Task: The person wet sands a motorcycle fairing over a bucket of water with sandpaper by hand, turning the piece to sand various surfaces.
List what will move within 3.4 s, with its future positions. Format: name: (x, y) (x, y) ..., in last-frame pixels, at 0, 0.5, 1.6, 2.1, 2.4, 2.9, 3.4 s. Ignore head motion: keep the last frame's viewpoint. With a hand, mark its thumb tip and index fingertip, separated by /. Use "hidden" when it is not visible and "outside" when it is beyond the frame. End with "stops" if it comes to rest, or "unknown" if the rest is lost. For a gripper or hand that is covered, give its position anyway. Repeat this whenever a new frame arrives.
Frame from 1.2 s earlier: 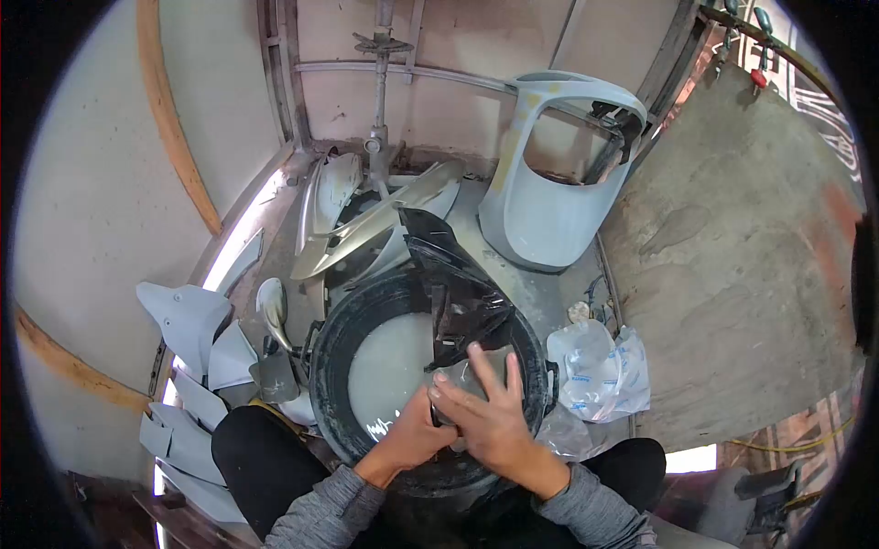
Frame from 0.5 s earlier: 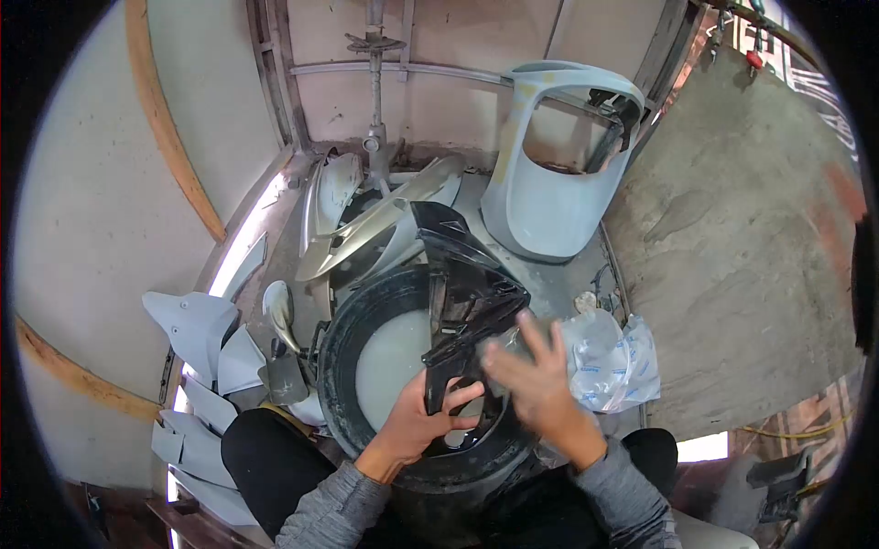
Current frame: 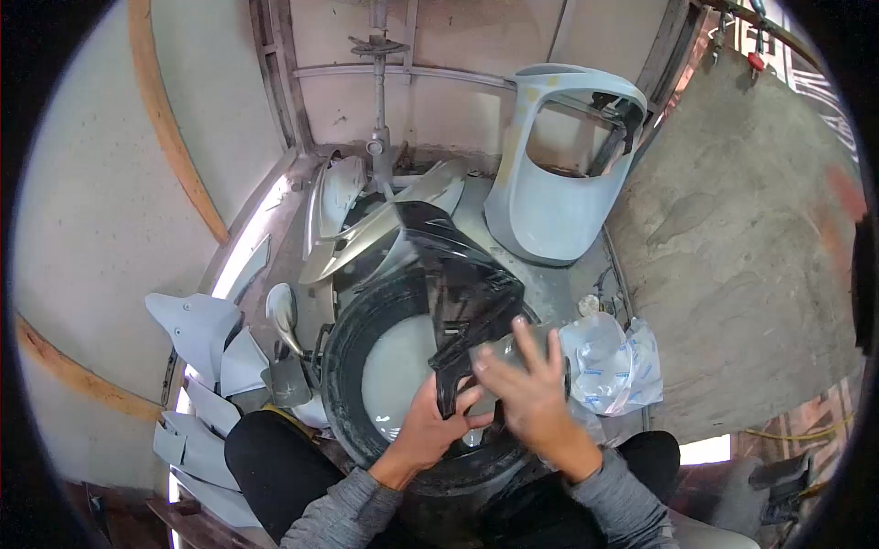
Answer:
glossy black motorcycle fairing: (467, 310) (422, 286) (455, 299) (470, 314) (480, 320) (479, 310) (487, 314)
gray sandpaper sheet: (505, 360) (496, 380) (531, 337) (527, 350) (536, 345) (519, 356) (529, 341)
left hand: (471, 419)/(470, 357) (482, 409)/(463, 365) (454, 417)/(447, 357) (438, 425)/(446, 358) (446, 431)/(455, 367) (457, 428)/(460, 368) (451, 432)/(461, 369)
right hand: (500, 388)/(480, 367) (473, 409)/(455, 383) (530, 355)/(510, 333) (521, 377)/(496, 361) (538, 359)/(515, 348) (522, 379)/(501, 355) (528, 362)/(508, 340)

